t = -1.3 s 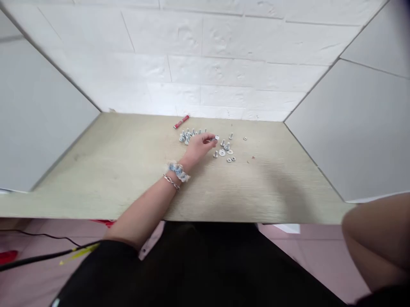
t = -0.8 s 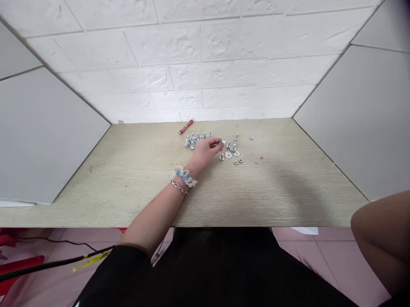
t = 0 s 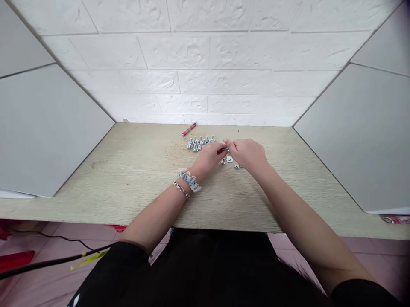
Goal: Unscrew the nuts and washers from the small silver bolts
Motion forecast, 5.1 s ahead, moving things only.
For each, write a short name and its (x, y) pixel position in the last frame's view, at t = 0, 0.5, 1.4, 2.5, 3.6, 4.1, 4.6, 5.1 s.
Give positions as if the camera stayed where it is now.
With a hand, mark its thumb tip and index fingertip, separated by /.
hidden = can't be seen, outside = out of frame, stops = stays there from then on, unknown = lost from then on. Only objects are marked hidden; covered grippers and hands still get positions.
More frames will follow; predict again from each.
small silver bolt: (226, 148) (224, 147) hidden (225, 147) (233, 138) (234, 136) (254, 127) (237, 135)
left hand: (227, 151)/(227, 155) (224, 149)/(227, 150) (225, 149)/(226, 154) (224, 150)/(225, 154) (221, 151)/(227, 151) (220, 156)/(226, 155) stops
right hand: (224, 140)/(232, 157) (226, 148)/(228, 152) (227, 145)/(231, 152) (225, 144)/(232, 160) (235, 137)/(235, 140) (233, 138)/(236, 138) (257, 120)/(255, 126) (239, 138)/(235, 136)

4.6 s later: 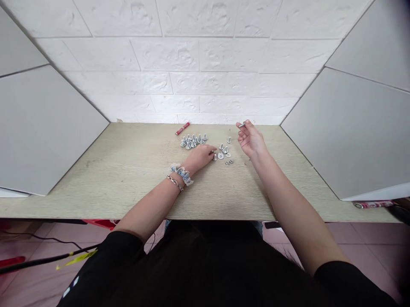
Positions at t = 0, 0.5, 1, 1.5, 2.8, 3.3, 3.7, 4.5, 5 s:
small silver bolt: (242, 125) (228, 133) hidden hidden hidden hidden hidden hidden hidden
small silver bolt with nut and washer: hidden hidden hidden hidden hidden (195, 139) (204, 136) (215, 143) (217, 142)
left hand: (213, 154)/(217, 152) (212, 153)/(215, 152) (212, 153)/(215, 155) (210, 146)/(212, 148) (194, 142)/(195, 143) (196, 139)/(196, 142) (205, 134)/(204, 138) (216, 147)/(216, 148) (215, 148)/(221, 144)
right hand: (244, 119)/(242, 125) (228, 136)/(225, 134) (236, 146)/(235, 141) (231, 140)/(235, 140) (233, 140)/(234, 141) (234, 138)/(235, 137) (232, 137)/(231, 135) (217, 141)/(222, 149) (215, 145)/(216, 148)

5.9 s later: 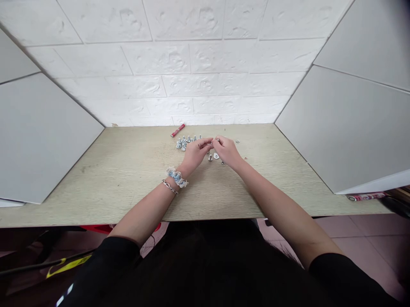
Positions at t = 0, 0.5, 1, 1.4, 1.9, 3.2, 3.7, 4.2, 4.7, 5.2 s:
left hand: (213, 145)/(215, 141) (213, 147)/(215, 139) (214, 143)/(217, 149) (213, 145)/(215, 139) (216, 146)/(217, 140) stops

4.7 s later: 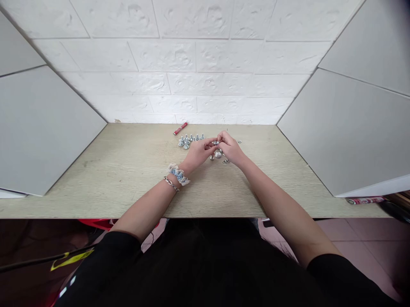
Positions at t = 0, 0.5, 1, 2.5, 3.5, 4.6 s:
right hand: (219, 145)/(220, 144) (216, 135)/(217, 148) (221, 142)/(220, 138) (216, 138)/(218, 146) (218, 141)/(218, 143) (222, 129)/(222, 142)

